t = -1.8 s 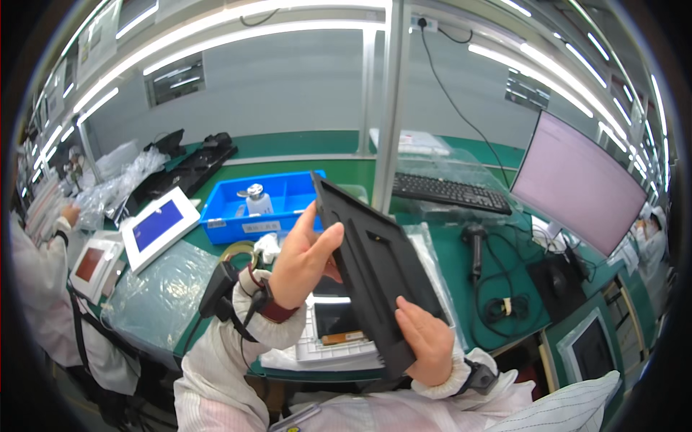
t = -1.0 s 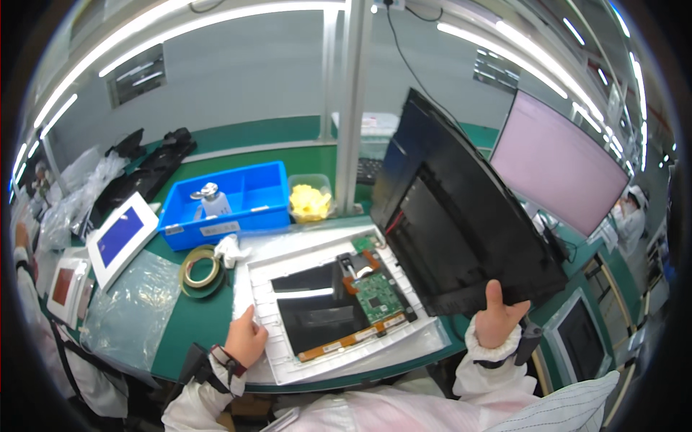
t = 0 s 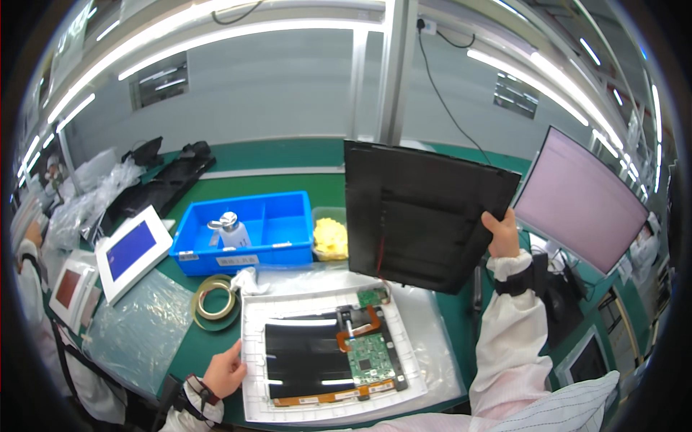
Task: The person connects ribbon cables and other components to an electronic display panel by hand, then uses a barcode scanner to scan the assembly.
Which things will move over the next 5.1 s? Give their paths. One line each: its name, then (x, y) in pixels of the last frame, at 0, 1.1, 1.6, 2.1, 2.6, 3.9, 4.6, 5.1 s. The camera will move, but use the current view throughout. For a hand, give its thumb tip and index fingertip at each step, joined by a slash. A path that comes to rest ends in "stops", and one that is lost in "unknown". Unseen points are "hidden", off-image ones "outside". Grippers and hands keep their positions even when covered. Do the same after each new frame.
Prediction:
black plastic back cover: (424, 216) (411, 211) stops
roll of black tape with yellow liner: (215, 301) (215, 301) (202, 300) (228, 304) (242, 295) (247, 290) (246, 290) (233, 293)
left hand: (245, 368)/(240, 342) (206, 302)/(203, 297) (234, 297)/(233, 297) (340, 303)/(341, 296) (373, 321)/(374, 310) (387, 335)/(386, 336) (387, 336)/(387, 337) (327, 271)/(328, 279)
right hand: (483, 214)/(479, 199) (462, 200)/(459, 191) (468, 213)/(474, 198) (402, 289)/(394, 276) (399, 319)/(392, 312) (392, 336)/(394, 331) (395, 336)/(397, 333) (400, 335)/(400, 334)

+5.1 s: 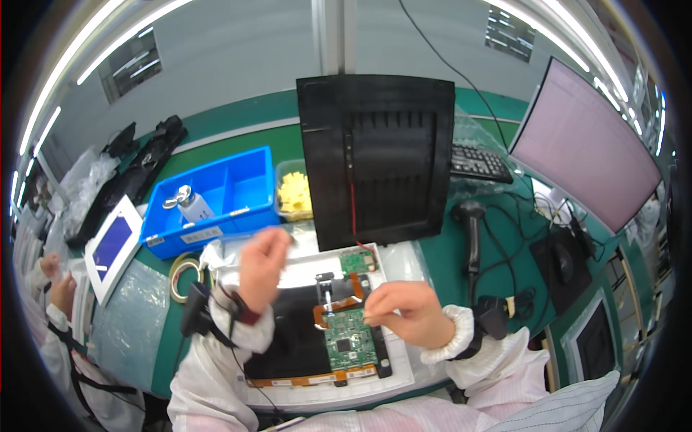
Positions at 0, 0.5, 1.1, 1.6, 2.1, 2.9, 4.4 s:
small piece of black tape: (364, 320) (358, 315) (356, 319) (354, 315) (363, 302) (372, 273) (346, 284)
left hand: (286, 239)/(290, 249) (348, 322)/(350, 317) (350, 327)/(356, 324) (348, 321)/(350, 318) (341, 314)/(341, 311) (294, 202)/(295, 201) (341, 289)/(339, 287)
right hand: (372, 316)/(371, 317) (365, 317)/(358, 313) (362, 322)/(354, 319) (361, 323)/(360, 316) (367, 310)/(364, 305) (374, 282)/(374, 280) (355, 286)/(358, 280)

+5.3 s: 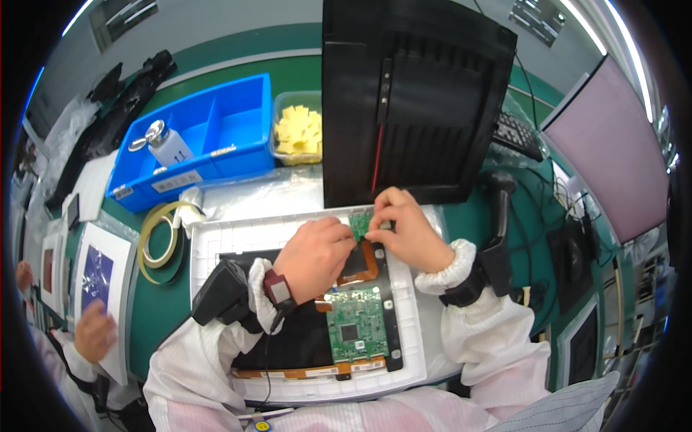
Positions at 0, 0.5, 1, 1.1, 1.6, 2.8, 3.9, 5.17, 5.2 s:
roll of black tape with yellow liner: (160, 240) (160, 240) (160, 240) (160, 240) (160, 240) (160, 240) (137, 261) (148, 258) (148, 259)
left hand: (342, 257)/(351, 247) (343, 259)/(354, 248) (343, 259)/(354, 247) (342, 259)/(355, 246) (343, 261)/(362, 238) (230, 221)/(247, 211) (275, 271)/(273, 264) (368, 289)/(366, 287) (366, 286)/(363, 285)

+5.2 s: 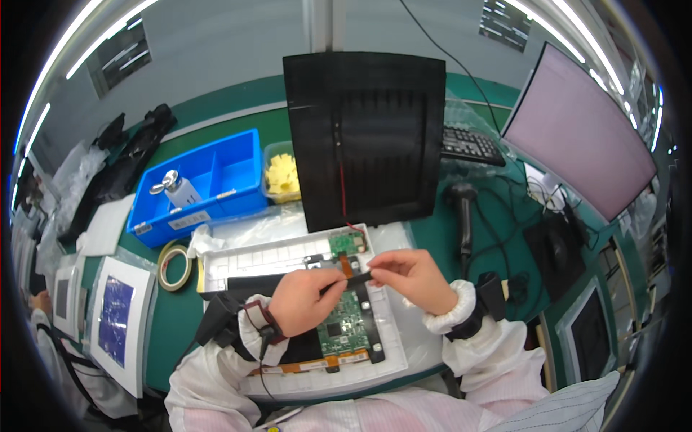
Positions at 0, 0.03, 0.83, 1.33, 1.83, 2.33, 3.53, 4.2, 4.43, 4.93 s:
small piece of black tape: hidden hidden hidden hidden (360, 291) (356, 314) stops
left hand: (344, 290)/(343, 290) (342, 287)/(340, 288) (351, 303)/(348, 304) (352, 305)/(347, 309) (267, 218)/(265, 201) (350, 323)/(353, 321) (345, 318)/(347, 315) stops
right hand: (373, 280)/(367, 268) (375, 275)/(368, 265) (362, 302)/(361, 294) (363, 304)/(365, 301) (367, 297)/(362, 294) (360, 315)/(355, 311) stops

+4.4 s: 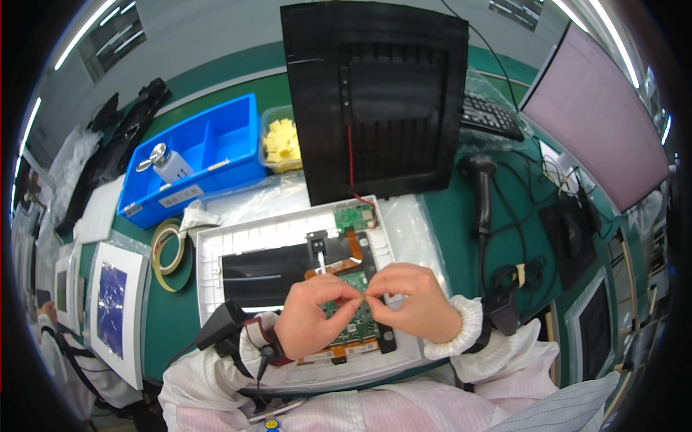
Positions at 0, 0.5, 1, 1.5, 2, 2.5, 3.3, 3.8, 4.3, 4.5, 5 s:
small piece of black tape: (363, 295) (362, 296) (362, 295) (361, 295) (360, 290) (388, 240) (372, 251) (357, 263) (350, 270) (353, 270) (354, 265)
left hand: (355, 305)/(356, 302) (356, 306)/(353, 301) (357, 306)/(354, 299) (357, 306)/(354, 298) (355, 302)/(354, 296) (294, 204)/(292, 201) (360, 251)/(354, 250) (346, 268)/(344, 269) (341, 276)/(340, 278) (343, 278)/(341, 280) (337, 256)/(337, 254)

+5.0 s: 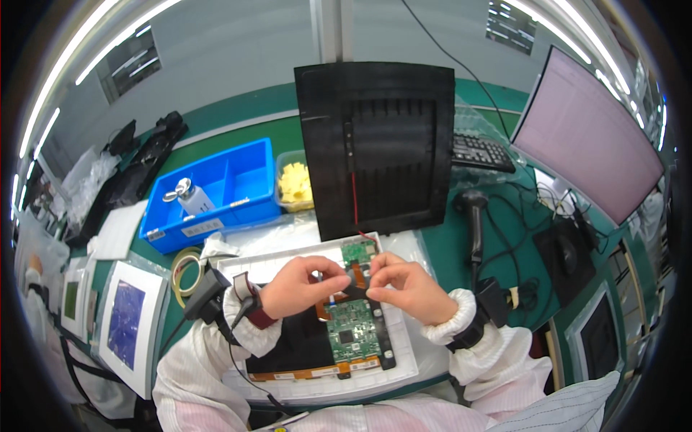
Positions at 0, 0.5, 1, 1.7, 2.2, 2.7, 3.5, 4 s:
roll of black tape with yellow liner: (187, 273) (187, 273) (187, 273) (187, 273) (187, 273) (187, 273) (196, 288) hidden
small piece of black tape: (357, 291) (356, 276) (359, 279) (362, 283) (354, 282) (359, 283) (347, 280) (347, 280)
left hand: (343, 282)/(342, 282) (348, 275)/(340, 277) (349, 279)/(343, 279) (353, 285)/(347, 284) (340, 282)/(337, 274) (348, 303)/(352, 285) (203, 259)/(202, 252) (208, 255)/(206, 251)
right hand: (367, 297)/(372, 296) (365, 282)/(374, 279) (366, 284)/(374, 282) (371, 288)/(375, 289) (370, 289)/(376, 291) (380, 286)/(384, 283) (380, 314)/(381, 296) (373, 302)/(376, 291)

